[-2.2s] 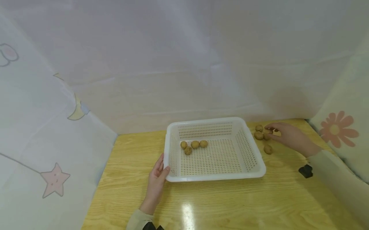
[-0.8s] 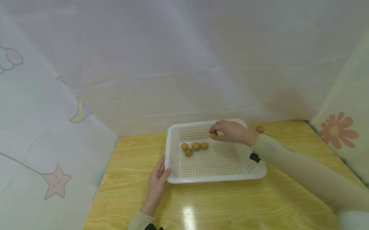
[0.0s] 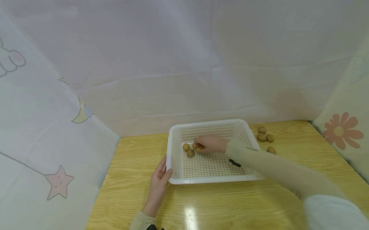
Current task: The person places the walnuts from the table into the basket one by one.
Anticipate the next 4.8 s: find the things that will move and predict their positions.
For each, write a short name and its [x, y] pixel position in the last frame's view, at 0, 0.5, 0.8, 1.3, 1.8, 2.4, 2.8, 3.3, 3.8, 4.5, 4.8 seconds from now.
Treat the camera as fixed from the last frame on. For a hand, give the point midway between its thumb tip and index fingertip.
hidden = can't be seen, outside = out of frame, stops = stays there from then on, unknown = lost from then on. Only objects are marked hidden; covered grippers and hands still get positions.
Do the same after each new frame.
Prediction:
brown walnut: [271, 151] [271, 151] [271, 151] [271, 151] [271, 151] [271, 151] [271, 151] [271, 151] [272, 149] [266, 139] [255, 135]
right hand: [203, 150] [203, 152] [204, 150] [212, 142] [234, 136] [262, 135] [272, 142] [273, 150] [275, 148] [269, 140] [257, 136]

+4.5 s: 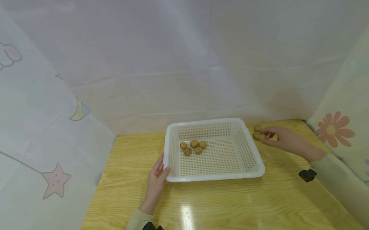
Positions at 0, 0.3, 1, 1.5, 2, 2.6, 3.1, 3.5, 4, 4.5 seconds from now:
brown walnut: [262, 137] [251, 133] [219, 132] [209, 137] [208, 141] stops
right hand: [265, 139] [254, 135] [221, 134] [211, 138] [209, 140] [212, 136] [226, 131] [247, 128] [267, 131] [268, 135]

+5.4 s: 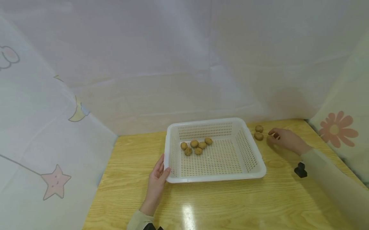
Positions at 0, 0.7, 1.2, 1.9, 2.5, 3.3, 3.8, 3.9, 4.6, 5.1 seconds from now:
brown walnut: [270, 139] [258, 136] [239, 133] [210, 144] [208, 146] stops
right hand: [273, 138] [265, 136] [241, 135] [212, 145] [211, 148] [231, 131] [259, 127] [261, 128] [261, 132] [262, 134]

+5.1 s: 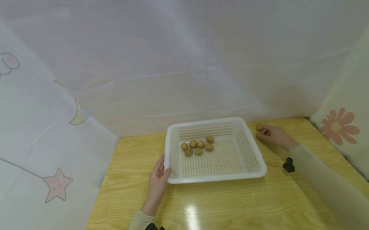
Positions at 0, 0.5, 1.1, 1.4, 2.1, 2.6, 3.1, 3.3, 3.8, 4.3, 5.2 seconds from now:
brown walnut: [259, 135] [261, 134] [256, 132] [242, 132] [211, 138] [205, 149] stops
right hand: [262, 133] [263, 134] [258, 133] [246, 134] [215, 139] [207, 150] [207, 150] [208, 148] [217, 137] [241, 129] [262, 125]

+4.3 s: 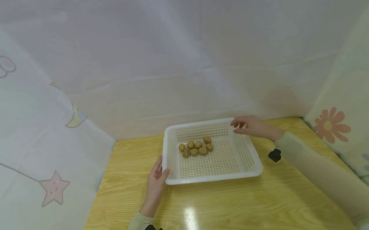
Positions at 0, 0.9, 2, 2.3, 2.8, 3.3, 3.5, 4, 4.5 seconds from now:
brown walnut: [255, 128] [255, 128] [257, 130] [257, 130] [244, 130] [216, 131] [208, 133] [204, 143] [205, 144]
right hand: [237, 129] [258, 125] [259, 129] [258, 130] [245, 131] [218, 132] [211, 134] [206, 143] [207, 142]

